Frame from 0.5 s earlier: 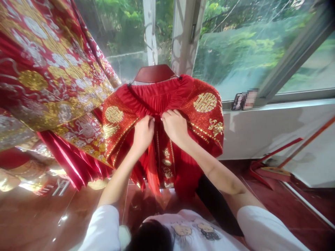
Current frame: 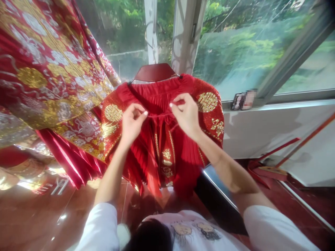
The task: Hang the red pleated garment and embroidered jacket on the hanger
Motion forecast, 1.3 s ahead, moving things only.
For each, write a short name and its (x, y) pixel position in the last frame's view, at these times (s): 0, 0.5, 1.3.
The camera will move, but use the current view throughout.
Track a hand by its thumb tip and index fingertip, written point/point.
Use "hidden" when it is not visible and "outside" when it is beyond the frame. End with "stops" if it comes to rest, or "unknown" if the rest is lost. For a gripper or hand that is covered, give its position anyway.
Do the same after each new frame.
left hand: (148, 113)/(145, 113) (137, 116)/(139, 115) (158, 115)/(158, 117)
right hand: (171, 106)/(173, 105) (171, 123)/(171, 120) (161, 111)/(157, 102)

